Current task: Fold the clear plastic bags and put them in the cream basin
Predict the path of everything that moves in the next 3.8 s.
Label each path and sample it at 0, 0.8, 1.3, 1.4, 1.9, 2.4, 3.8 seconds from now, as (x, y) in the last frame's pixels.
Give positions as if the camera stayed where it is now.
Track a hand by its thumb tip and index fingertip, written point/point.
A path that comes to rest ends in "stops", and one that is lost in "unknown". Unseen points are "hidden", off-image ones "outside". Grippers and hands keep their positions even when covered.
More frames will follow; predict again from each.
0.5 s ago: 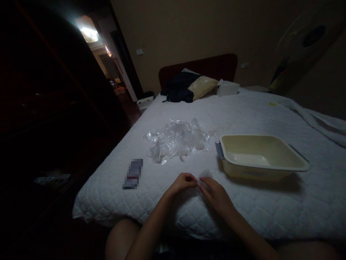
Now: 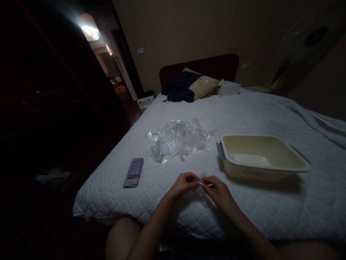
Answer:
clear plastic bag: (202, 184) (199, 188) (198, 185) (199, 184) (197, 184) (195, 183) (197, 185)
left hand: (202, 184)/(199, 181) (200, 181)/(200, 174) (188, 172)/(191, 171) (184, 170)/(193, 174) (193, 182)/(191, 179) (191, 180)/(191, 180) (192, 180)/(192, 182)

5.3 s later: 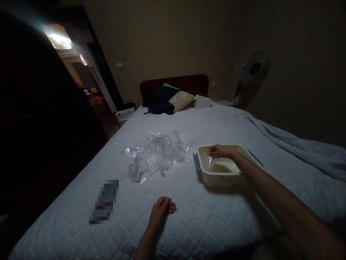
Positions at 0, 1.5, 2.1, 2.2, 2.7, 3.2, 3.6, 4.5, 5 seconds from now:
clear plastic bag: (209, 158) (207, 163) (208, 167) stops
clear plastic bag: hidden hidden (157, 167) (158, 167) (151, 173) (166, 189) (169, 187) (171, 188) (171, 192)
left hand: (170, 198)/(171, 202) (168, 198)/(170, 202) (164, 198)/(168, 201) (164, 198)/(167, 201) (155, 197)/(164, 197) (153, 194)/(160, 191) (157, 180)/(159, 182) (159, 188)/(161, 188) (164, 191)/(159, 193)
right hand: (208, 157)/(211, 156) (206, 158)/(203, 160) (160, 166)/(164, 162) (159, 166)/(161, 164) (158, 164)/(159, 166) (182, 187)/(182, 186) (182, 191)/(182, 190) (191, 181)/(191, 179) (187, 181)/(188, 178)

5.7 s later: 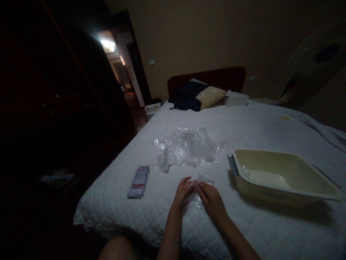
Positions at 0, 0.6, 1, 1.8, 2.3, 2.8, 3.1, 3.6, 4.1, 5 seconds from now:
clear plastic bag: (197, 195) (203, 197) (206, 197) (202, 203) (208, 198) (206, 198) (208, 201) (204, 203) (205, 204) (212, 210)
left hand: (194, 185)/(191, 178) (191, 182)/(194, 183) (192, 185)/(190, 180) (195, 187)/(191, 180) (185, 179)/(190, 177) (200, 193)/(195, 179) (193, 183)/(195, 182) (189, 181)/(193, 180) (190, 184)/(194, 181) (187, 181)/(191, 183)
right hand: (199, 190)/(197, 185) (206, 186)/(204, 182) (209, 192)/(208, 187) (203, 188)/(199, 182) (218, 180)/(218, 180) (215, 187)/(216, 187) (220, 191)/(219, 191) (210, 183)/(209, 173) (202, 172)/(201, 175) (215, 183)/(217, 186)

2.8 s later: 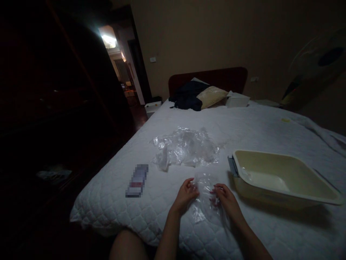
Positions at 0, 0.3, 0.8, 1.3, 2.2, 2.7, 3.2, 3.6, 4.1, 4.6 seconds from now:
clear plastic bag: (205, 199) (207, 202) (202, 204) (204, 205) (211, 211) (208, 210) (209, 211) (207, 209) (201, 211) (203, 208)
left hand: (199, 193)/(194, 180) (192, 184)/(194, 183) (188, 181)/(192, 180) (189, 185)/(194, 182) (186, 182)/(191, 183) (195, 191)/(192, 184) (190, 186)/(191, 182) (191, 187)/(188, 186) (185, 189)/(182, 183) (176, 193)/(176, 190)
right hand: (214, 188)/(215, 188) (219, 192)/(218, 192) (210, 185)/(209, 174) (201, 173)/(201, 175) (214, 184)/(216, 187) (214, 187)/(213, 182) (213, 178)/(213, 180) (209, 177)/(209, 181) (204, 179)/(207, 179) (221, 182)/(220, 180)

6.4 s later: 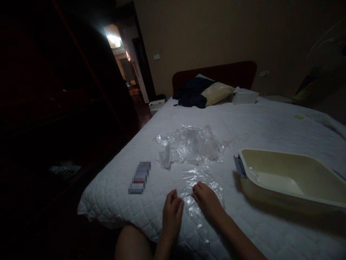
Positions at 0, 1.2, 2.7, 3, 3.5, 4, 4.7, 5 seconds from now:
clear plastic bag: (200, 202) (208, 198) (206, 198) (207, 200) (209, 201) stops
left hand: (181, 202)/(183, 199) (218, 202)/(222, 200) (211, 179)/(209, 182) (212, 179)/(210, 183) (212, 179)/(212, 182) (215, 181)/(213, 183) (218, 188)/(212, 185) (214, 187)/(210, 182)
right hand: (194, 194)/(194, 194) (237, 198)/(236, 201) (218, 193)/(216, 188) (220, 192)/(218, 191) (222, 190)/(220, 187) (223, 184)/(221, 186) (225, 185)/(223, 183) (225, 185)/(223, 182)

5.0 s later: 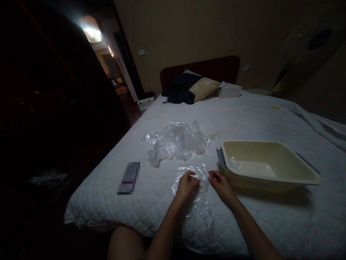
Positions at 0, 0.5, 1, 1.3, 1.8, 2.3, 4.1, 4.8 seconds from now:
left hand: (200, 179)/(196, 175) (175, 199)/(178, 194) (174, 191)/(177, 187) (179, 173)/(178, 173) (180, 170)/(178, 169) (179, 170)/(179, 170) (176, 173)/(174, 167) (177, 174)/(176, 169)
right hand: (209, 176)/(208, 173) (205, 184)/(205, 186) (207, 180)/(207, 180) (206, 170)/(207, 170) stops

